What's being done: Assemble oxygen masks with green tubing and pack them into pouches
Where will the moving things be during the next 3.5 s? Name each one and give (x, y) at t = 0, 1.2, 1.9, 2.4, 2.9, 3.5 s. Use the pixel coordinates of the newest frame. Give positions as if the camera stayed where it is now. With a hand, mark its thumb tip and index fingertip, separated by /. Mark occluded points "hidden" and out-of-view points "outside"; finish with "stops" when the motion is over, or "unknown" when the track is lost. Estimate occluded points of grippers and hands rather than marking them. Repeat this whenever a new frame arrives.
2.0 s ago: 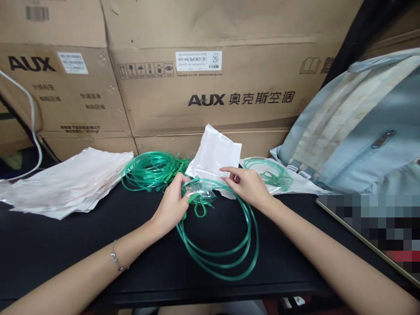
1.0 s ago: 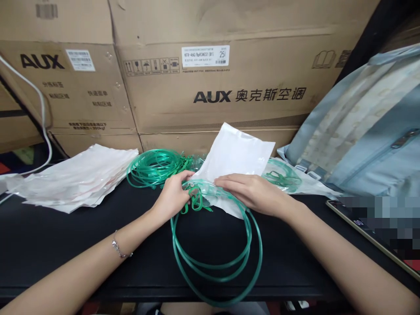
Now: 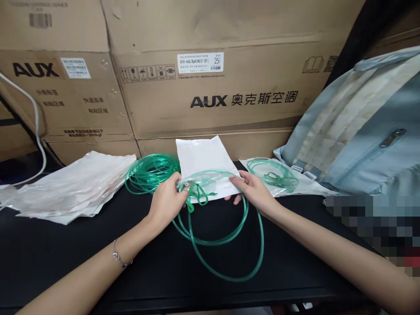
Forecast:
oxygen mask with coiled green tubing: (215, 217) (213, 219) (211, 217) (213, 213) (209, 220) (223, 221)
white and clear plastic pouch: (207, 168) (210, 168) (210, 173) (214, 172) (211, 175) (209, 178)
left hand: (187, 185)/(181, 189) (189, 186)/(180, 191) (198, 185)/(188, 186) (194, 183)/(194, 175) (197, 184)/(189, 181) (199, 187)/(198, 180)
right hand: (227, 177)/(226, 178) (226, 183)/(218, 184) (229, 178)/(229, 189) (233, 176)/(232, 187) (225, 188)/(222, 192) (230, 178)/(231, 192)

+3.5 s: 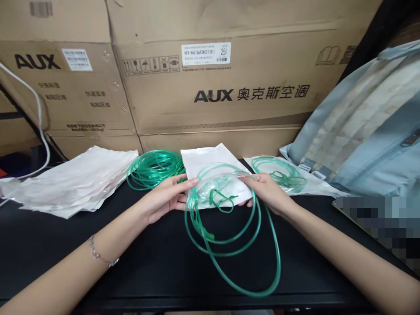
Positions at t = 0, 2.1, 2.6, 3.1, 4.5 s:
oxygen mask with coiled green tubing: (226, 220) (240, 167) (239, 175) (218, 157) (215, 165)
white and clear plastic pouch: (213, 175) (201, 235) (202, 235) (201, 223) (210, 233)
left hand: (203, 184)/(201, 177) (210, 177)/(208, 172) (213, 185)/(210, 180) (204, 175)/(202, 171) (205, 173)/(206, 169)

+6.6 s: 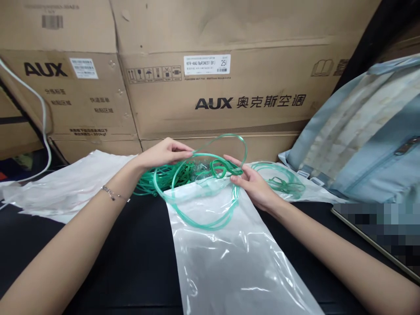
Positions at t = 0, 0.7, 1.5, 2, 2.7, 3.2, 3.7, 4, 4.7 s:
oxygen mask with coiled green tubing: (202, 182) (203, 184) (201, 194) (205, 188) (226, 160) (206, 179) (207, 139) (208, 136) (208, 147)
white and clear plastic pouch: (226, 254) (238, 255) (245, 264) (241, 262) (231, 232) (195, 239) (199, 202) (200, 190) (202, 204)
left hand: (194, 157)/(197, 155) (197, 167)/(203, 154) (207, 169)/(198, 176) (189, 171)/(189, 156) (194, 172)/(194, 161) (188, 166)/(183, 165) (192, 133)/(184, 134) (192, 123)/(181, 109) (196, 133)/(183, 122)
right hand: (227, 177)/(222, 155) (230, 176)/(224, 154) (225, 172)/(218, 168) (227, 176)/(225, 172) (252, 148)/(251, 159) (230, 180)/(230, 188) (242, 138)/(230, 142) (237, 139)/(229, 126) (222, 148)/(219, 138)

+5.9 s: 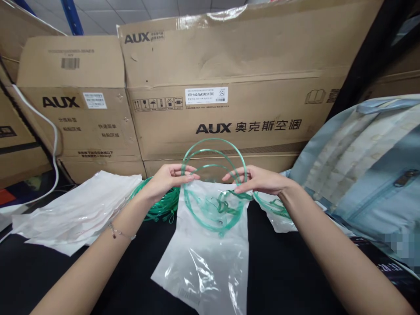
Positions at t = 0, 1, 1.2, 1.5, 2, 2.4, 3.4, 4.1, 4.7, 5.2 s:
oxygen mask with coiled green tubing: (215, 188) (209, 215) (209, 217) (208, 219) (210, 216) (210, 216) (216, 225) (224, 200) (217, 215) (222, 224)
white and clear plastic pouch: (209, 249) (218, 267) (216, 268) (219, 269) (232, 265) (238, 268) (231, 277) (222, 260) (212, 267) (209, 273)
left hand: (195, 177)/(196, 171) (199, 182)/(203, 171) (198, 187)/(203, 181) (199, 184)/(204, 181) (197, 186)/(188, 195) (197, 186)/(189, 194) (205, 190)/(213, 187) (198, 170)/(191, 149) (203, 212)/(206, 210) (205, 214)/(207, 216)
right hand: (233, 190)/(221, 180) (224, 205)/(217, 199) (240, 207)/(215, 193) (241, 206)/(216, 195) (238, 196)/(219, 180) (227, 174)/(215, 180) (218, 208)/(211, 205) (229, 186)/(221, 181) (219, 159)/(206, 141) (199, 190)/(197, 192)

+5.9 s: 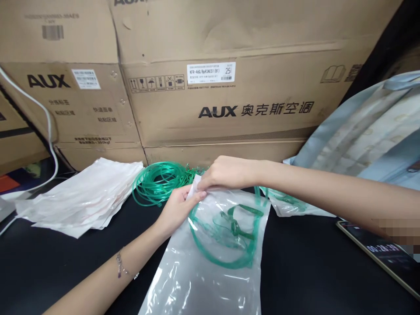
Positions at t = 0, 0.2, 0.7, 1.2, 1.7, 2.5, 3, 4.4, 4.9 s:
oxygen mask with coiled green tubing: (228, 220) (220, 215) (220, 226) (213, 217) (211, 234) (209, 227) (200, 240) (191, 254) (203, 223)
white and clear plastic pouch: (213, 255) (204, 248) (209, 256) (200, 249) (202, 257) (197, 250) (192, 251) (188, 251) (202, 237)
left hand: (208, 191)/(206, 196) (205, 189)/(202, 193) (204, 189)/(200, 198) (200, 185)/(194, 197) (200, 186)/(196, 196) (197, 181)/(190, 194) (199, 181)/(195, 193) (196, 173)/(198, 185) (178, 157)/(184, 167)
right hand: (204, 188)/(204, 194) (203, 188)/(194, 184) (204, 184)/(196, 187) (215, 174)/(203, 174) (202, 185)/(191, 187) (219, 184)/(205, 176) (217, 194)/(218, 199) (198, 209)/(186, 205) (232, 177)/(223, 161)

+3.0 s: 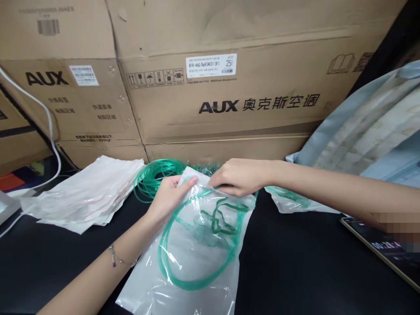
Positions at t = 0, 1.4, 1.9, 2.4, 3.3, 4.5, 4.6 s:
oxygen mask with coiled green tubing: (201, 236) (192, 250) (204, 220) (217, 207) (236, 220) (247, 225) (246, 225)
white and clear plastic pouch: (194, 247) (188, 247) (203, 233) (220, 221) (240, 231) (249, 234) (249, 235)
left hand: (199, 177)/(196, 189) (196, 170)/(199, 181) (178, 153)/(185, 163) (210, 133)/(214, 126) (211, 156)/(214, 157) (222, 179)/(230, 178) (216, 177)/(224, 178)
right hand: (218, 191)/(219, 195) (198, 206)/(187, 202) (233, 173)/(224, 157) (227, 158)/(219, 145) (223, 161)/(217, 153) stops

